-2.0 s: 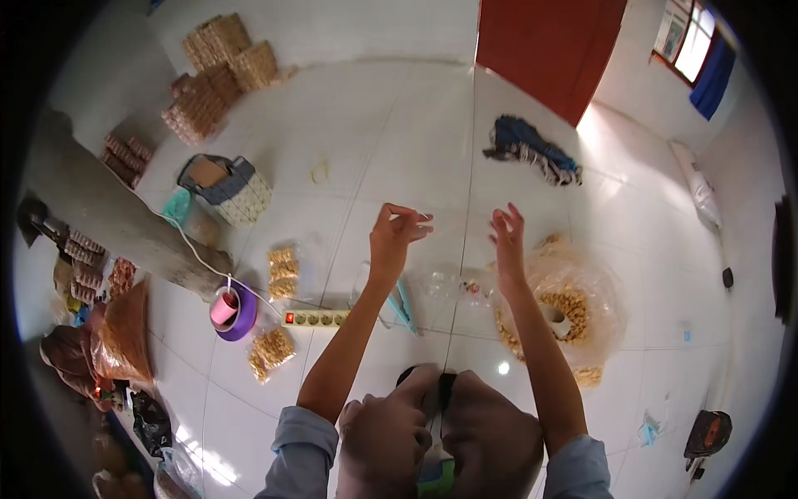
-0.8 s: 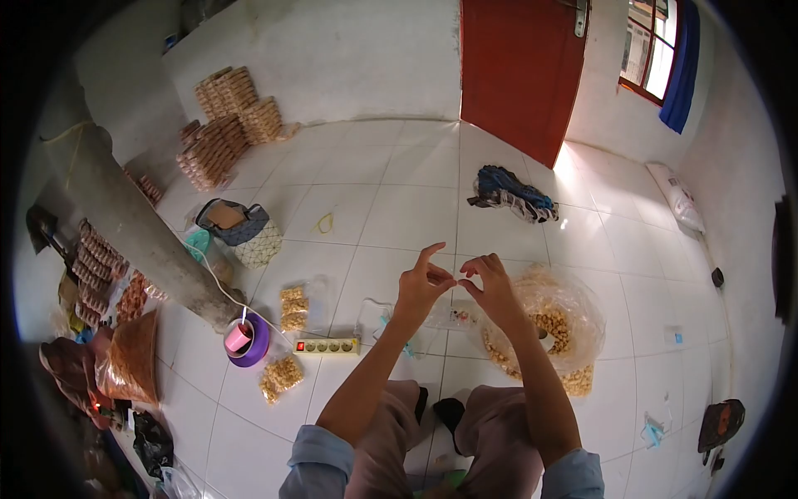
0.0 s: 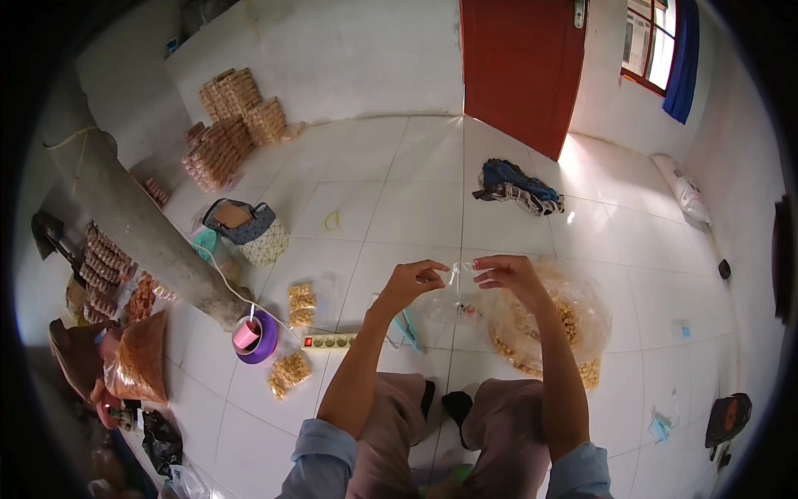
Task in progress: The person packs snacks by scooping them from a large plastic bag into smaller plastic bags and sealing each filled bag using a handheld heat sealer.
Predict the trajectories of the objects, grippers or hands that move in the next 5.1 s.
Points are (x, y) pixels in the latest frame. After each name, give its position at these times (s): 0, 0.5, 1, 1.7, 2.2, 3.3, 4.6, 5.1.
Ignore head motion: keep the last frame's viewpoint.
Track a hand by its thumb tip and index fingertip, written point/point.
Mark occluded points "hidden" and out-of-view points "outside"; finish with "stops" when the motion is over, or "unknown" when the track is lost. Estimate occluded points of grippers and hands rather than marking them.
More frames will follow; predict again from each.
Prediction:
small clear plastic bag: (460, 282) (456, 278) (552, 303) (544, 317) (526, 327) (526, 313) (550, 299) (549, 298)
white plastic scoop: (550, 328) (550, 328) (550, 328) (550, 328) (544, 326) (541, 329) (572, 295) (571, 285)
left hand: (443, 285)/(447, 266) (438, 278)/(438, 249) (546, 309)/(549, 290) (538, 320)/(539, 314) (521, 336)/(521, 330) (530, 318)/(527, 303) (553, 310)/(557, 288) (551, 308)/(551, 287)
right hand: (489, 269)/(478, 262) (487, 274)/(479, 266) (566, 299)/(560, 293) (553, 331)/(558, 318) (547, 339)/(552, 325) (542, 335)/(544, 316) (585, 303)/(580, 279) (585, 293)/(578, 269)

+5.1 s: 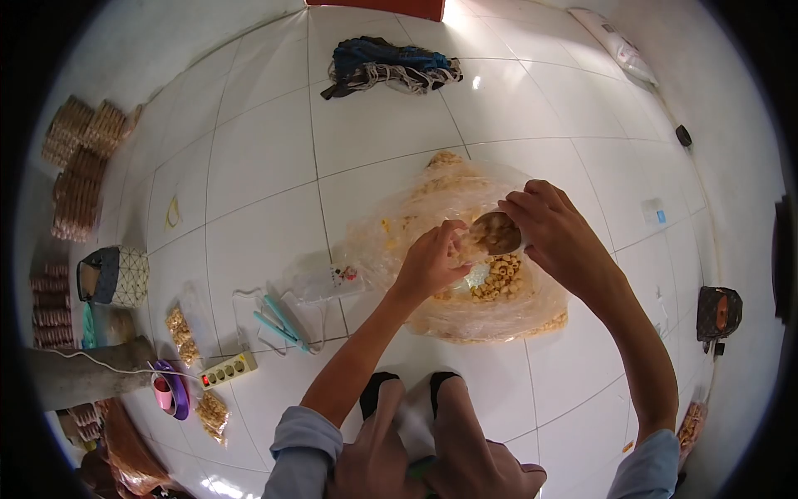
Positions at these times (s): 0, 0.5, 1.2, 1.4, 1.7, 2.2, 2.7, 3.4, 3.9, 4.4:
small clear plastic bag: (461, 249) (456, 247) (430, 213) (397, 265) outside hidden (103, 455) (133, 460) (130, 462) (130, 442)
white plastic scoop: (500, 232) (500, 219) (472, 286) (472, 286) (472, 286) hidden hidden hidden hidden hidden
left hand: (471, 266)/(462, 228) (471, 261)/(454, 228) (439, 233)/(418, 188) (441, 263)/(393, 170) outside/(128, 368) unknown
right hand: (533, 246)/(510, 203) (531, 235)/(512, 201) (484, 229)/(499, 186) (476, 309)/(496, 195) unknown

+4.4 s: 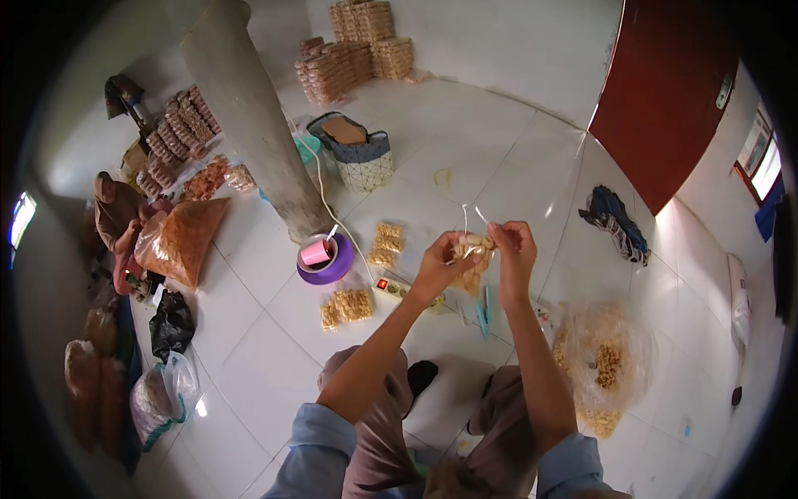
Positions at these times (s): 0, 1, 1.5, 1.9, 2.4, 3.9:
small clear plastic bag: (473, 256) (452, 295) (456, 298) (460, 304) (459, 308) (458, 311)
left hand: (475, 255)/(471, 239) (455, 292)/(451, 281) (457, 295)/(455, 284) (462, 302)/(460, 291) (466, 305)/(465, 296) (463, 308)/(462, 300)
right hand: (492, 227)/(500, 229) (485, 311)/(499, 301) (492, 310)/(492, 300) (489, 312)/(491, 299) (484, 311)/(486, 300) (482, 310)/(484, 303)

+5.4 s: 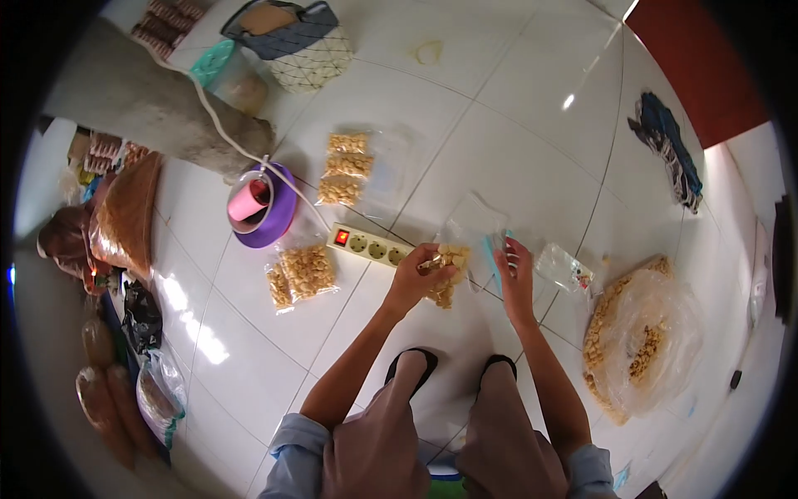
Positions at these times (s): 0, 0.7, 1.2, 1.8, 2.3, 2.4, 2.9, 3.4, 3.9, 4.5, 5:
small clear plastic bag: (448, 271) (257, 295) (296, 283) (299, 275) stops
small clear plastic bag: hidden hidden hidden hidden hidden hidden (533, 250) (564, 239) (725, 258) (704, 403) (664, 400)
left hand: (453, 270)/(445, 253) (236, 299)/(237, 291) (285, 287)/(274, 279) (346, 355)/(347, 350) (467, 342)/(466, 332) (480, 327)/(479, 316) (528, 249)/(516, 247) (556, 228)/(551, 227) (733, 261)/(725, 265) (695, 413)/(704, 373) (673, 388)/(670, 369)
right hand: (491, 255)/(509, 241) (247, 292)/(263, 270) (304, 282)/(297, 277) (571, 399)/(572, 388) (573, 384)/(570, 381) (571, 369)/(567, 366) (539, 241)/(546, 231) (569, 233)/(574, 225) (725, 282)/(706, 261) (717, 407)/(724, 405) (706, 382)/(703, 371)

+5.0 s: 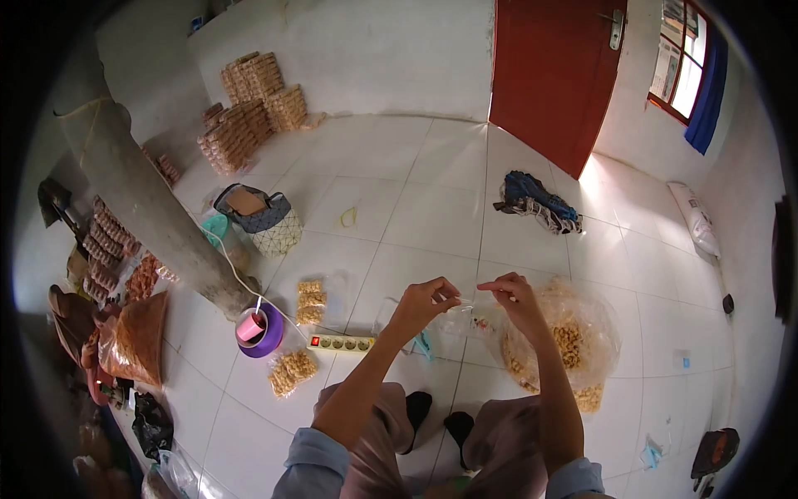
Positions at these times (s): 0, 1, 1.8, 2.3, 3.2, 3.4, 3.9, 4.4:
small clear plastic bag: (466, 312) (462, 312) (586, 327) (597, 325) (541, 342) (534, 343) (529, 338) (529, 338)
white plastic scoop: (550, 353) (550, 353) (550, 353) (550, 353) (546, 349) (556, 338) (543, 339) (538, 346)
left hand: (459, 301)/(454, 297) (438, 299)/(432, 305) (585, 342)/(604, 304) (593, 327)/(592, 314) (534, 347)/(540, 338) (530, 348)/(536, 339) stops
right hand: (498, 292)/(482, 287) (507, 291)/(498, 281) (599, 326)/(596, 314) (643, 323)/(641, 312) (542, 361)/(551, 350) (560, 352)/(569, 336) (547, 347)/(549, 330) (538, 357)/(539, 340)

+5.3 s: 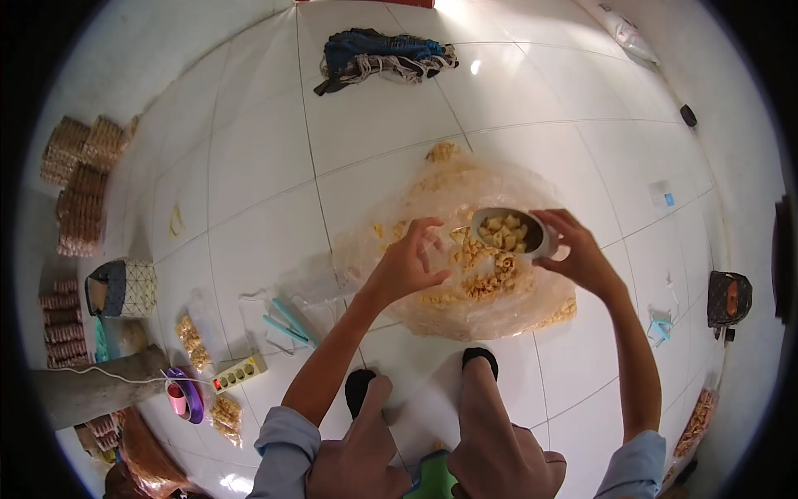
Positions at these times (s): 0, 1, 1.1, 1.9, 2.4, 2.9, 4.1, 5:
small clear plastic bag: (435, 252) (455, 256) (455, 255) (450, 247) (407, 245) (395, 245) (445, 238) (422, 234)
white plastic scoop: (514, 233) (492, 246) (492, 244) (494, 230) (485, 242) (456, 260) (499, 219) (475, 257)
left hand: (446, 275)/(438, 224) (462, 272)/(470, 229) (459, 269)/(465, 227) (458, 261)/(450, 222) (423, 253)/(408, 222) (413, 252)/(394, 219) (459, 253)/(446, 206) (444, 249)/(419, 218)
right hand: (536, 265)/(530, 214) (531, 262)/(508, 216) (534, 256)/(510, 213) (543, 241)/(514, 201) (509, 250)/(502, 227) (457, 281)/(440, 265) (540, 237)/(523, 186) (492, 282)/(497, 243)

